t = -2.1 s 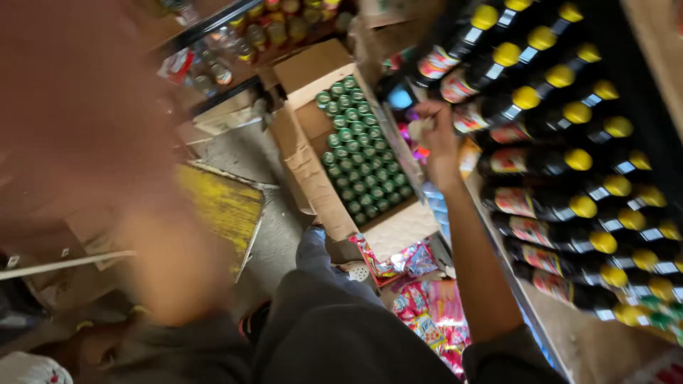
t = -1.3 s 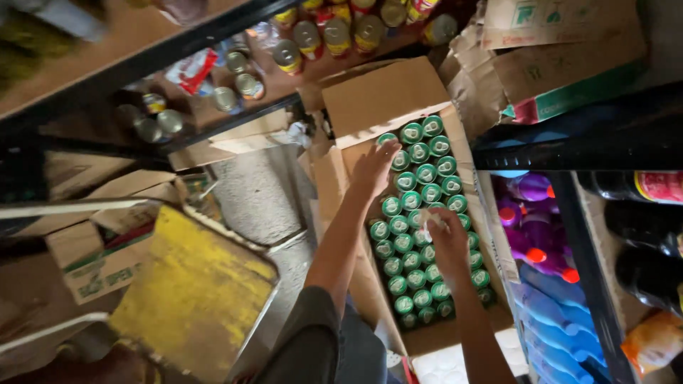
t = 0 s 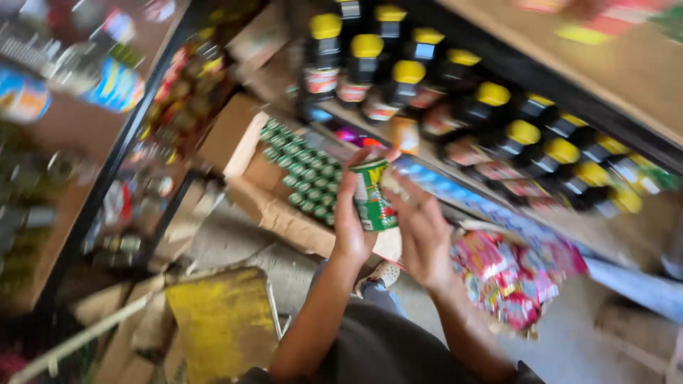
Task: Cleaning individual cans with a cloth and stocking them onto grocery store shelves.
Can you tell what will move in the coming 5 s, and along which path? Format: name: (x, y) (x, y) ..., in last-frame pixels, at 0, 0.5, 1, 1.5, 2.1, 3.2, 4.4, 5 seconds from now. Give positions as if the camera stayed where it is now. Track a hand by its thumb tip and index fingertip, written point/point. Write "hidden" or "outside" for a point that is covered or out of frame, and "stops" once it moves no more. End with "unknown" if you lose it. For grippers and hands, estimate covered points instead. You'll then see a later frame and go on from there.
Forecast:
green sardine can: (375, 195) outside outside outside outside (636, 289) (628, 268) (622, 268)
small white cloth: (393, 183) outside outside outside outside (621, 304) (651, 299) (651, 292)
left hand: (353, 171)/(364, 145) (659, 285)/(679, 271) outside outside outside (651, 272)/(609, 221) (618, 255)/(614, 218) (635, 255)/(594, 211)
right hand: (402, 214)/(387, 193) outside outside outside outside outside/(593, 314) (591, 383)/(618, 303) (594, 378)/(619, 300)

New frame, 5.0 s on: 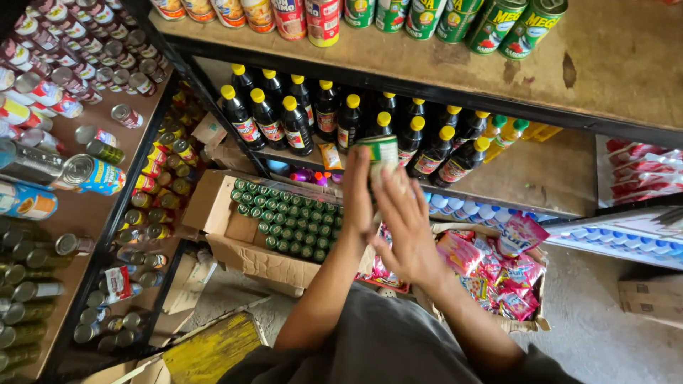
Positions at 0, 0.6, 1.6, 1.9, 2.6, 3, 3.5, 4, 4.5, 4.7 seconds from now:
green sardine can: (379, 165) (389, 176) (391, 196) (392, 196) (397, 191) (406, 183) (414, 197) (416, 195) (422, 193) (421, 192)
small white cloth: (384, 171) (401, 134) (402, 160) (400, 180) (414, 195) (433, 179) (414, 203) (449, 209) (453, 209) (453, 191)
left hand: (372, 151)/(378, 139) (390, 149)/(403, 146) (381, 175)/(389, 158) (397, 189)/(395, 164) (395, 170)/(402, 157) (440, 208)/(410, 155) (427, 202)/(428, 177) (429, 204)/(428, 174) (436, 201)/(436, 172) (430, 195)/(432, 170)
right hand: (368, 244)/(375, 185) (385, 214)/(391, 148) (385, 234)/(391, 175) (393, 244)/(390, 191) (405, 268)/(407, 211) (443, 197)/(437, 185) (424, 205)/(416, 208) (425, 193)/(427, 197) (428, 190)/(431, 194) (441, 178)/(444, 181)

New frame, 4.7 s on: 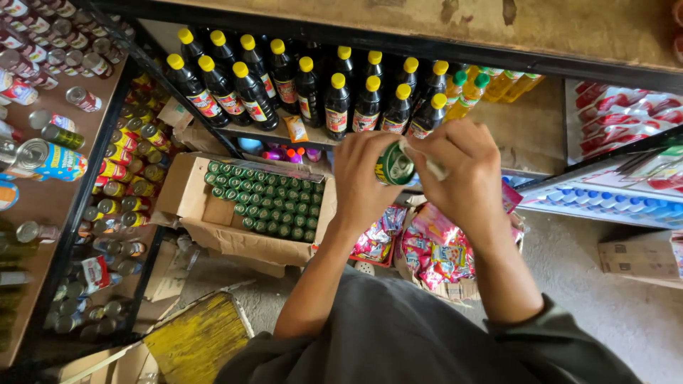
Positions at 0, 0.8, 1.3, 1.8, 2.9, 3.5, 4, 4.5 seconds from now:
green sardine can: (394, 163) (387, 159) (390, 160) (383, 159) (381, 159) (378, 155) (365, 146) (358, 153)
small white cloth: (425, 160) (421, 172) (424, 171) (423, 175) (419, 172) (399, 191) (377, 156) (371, 154)
left hand: (404, 167)/(403, 139) (397, 157)/(396, 136) (402, 158)/(400, 137) (399, 158)/(390, 138) (396, 161)/(391, 137) (393, 156)/(384, 136) (346, 128)/(359, 127) (355, 134)/(354, 125)
right hand: (412, 147)/(415, 149) (406, 163)/(402, 157) (408, 155)/(405, 153) (407, 154)/(406, 159) (401, 156)/(397, 152) (377, 175)/(371, 171) (372, 214)/(362, 171) (368, 237)/(362, 169)

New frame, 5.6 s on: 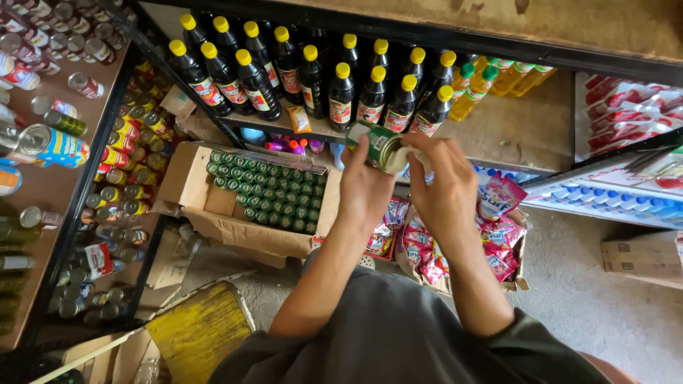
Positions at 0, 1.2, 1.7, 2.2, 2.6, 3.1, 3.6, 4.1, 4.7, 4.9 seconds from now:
green sardine can: (375, 147) (354, 149) (327, 140) (318, 132) (319, 134) (324, 127) (320, 129) (330, 128) (339, 133) (337, 135)
small white cloth: (403, 159) (369, 140) (326, 135) (307, 144) (323, 125) (317, 140) (324, 137) (318, 151) (331, 146) (327, 146)
left hand: (366, 138)/(365, 135) (341, 137)/(340, 145) (308, 125)/(310, 132) (297, 121)/(302, 126) (303, 115)/(306, 122) (303, 115)/(306, 116) (301, 116)/(303, 115) (312, 114)/(315, 114) (321, 121)/(326, 118) (319, 124)/(326, 120)
right hand: (414, 155)/(404, 142) (371, 146)/(359, 148) (327, 145)/(318, 147) (318, 152)/(302, 154) (326, 134)/(318, 136) (326, 149)/(313, 150) (331, 147)/(320, 147) (323, 163)/(309, 163) (333, 160)/(318, 159) (335, 155)/(318, 156)

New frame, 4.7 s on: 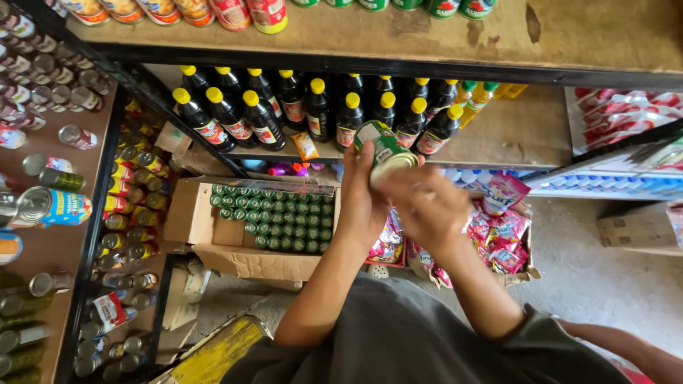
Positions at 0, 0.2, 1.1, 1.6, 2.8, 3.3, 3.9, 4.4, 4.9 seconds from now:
green sardine can: (385, 155) (384, 157) (368, 165) (361, 172) (375, 171) (372, 173) (367, 166) (381, 178) (391, 164)
small white cloth: (393, 171) (391, 172) (413, 176) (378, 195) (385, 154) (373, 141) (366, 192) (399, 161) (436, 174)
left hand: (368, 145)/(369, 141) (367, 148)/(369, 143) (356, 160)/(353, 123) (354, 158)/(351, 136) (362, 155)/(363, 137) (358, 154)/(363, 131) (357, 154)/(370, 175) (365, 148)/(398, 141) (394, 147)/(399, 109)
right hand: (394, 184)/(382, 185) (398, 180)/(383, 182) (412, 191)/(409, 194) (385, 203)/(378, 209) (384, 169)/(388, 172) (376, 156)/(377, 164) (374, 205)/(371, 203) (400, 176)/(402, 171) (423, 170)/(417, 153)

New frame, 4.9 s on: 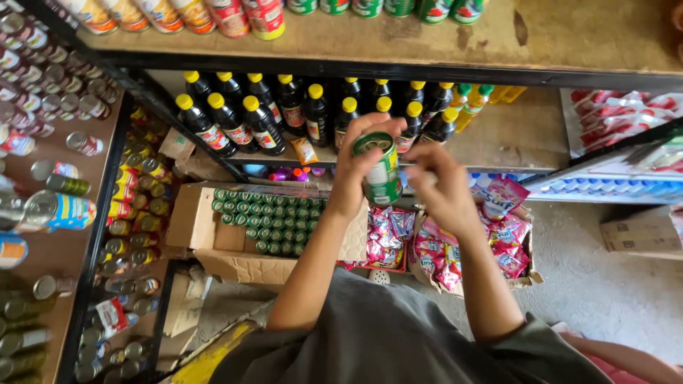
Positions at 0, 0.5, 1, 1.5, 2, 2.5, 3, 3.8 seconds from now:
green sardine can: (378, 167) (427, 125) outside outside outside hidden hidden hidden
green sardine can: (226, 218) (226, 218) (226, 218) (226, 218) (226, 218) (226, 218) (226, 218) (163, 211)
small white cloth: (425, 178) (467, 92) outside (456, 12) (405, 25) (284, 173) (258, 221) (278, 221)
left hand: (380, 152)/(386, 116) (401, 84)/(420, 67) (350, 77)/(348, 22) (344, 79)/(343, 31) (376, 99)/(361, 55) (277, 180)/(270, 170) (215, 246)/(206, 240) (229, 227)/(217, 221)
right hand: (412, 174)/(405, 158) (410, 154)/(433, 142) outside outside (401, 10)/(404, 8) (288, 178)/(276, 160) (266, 221)/(259, 210) (283, 216)/(278, 215)

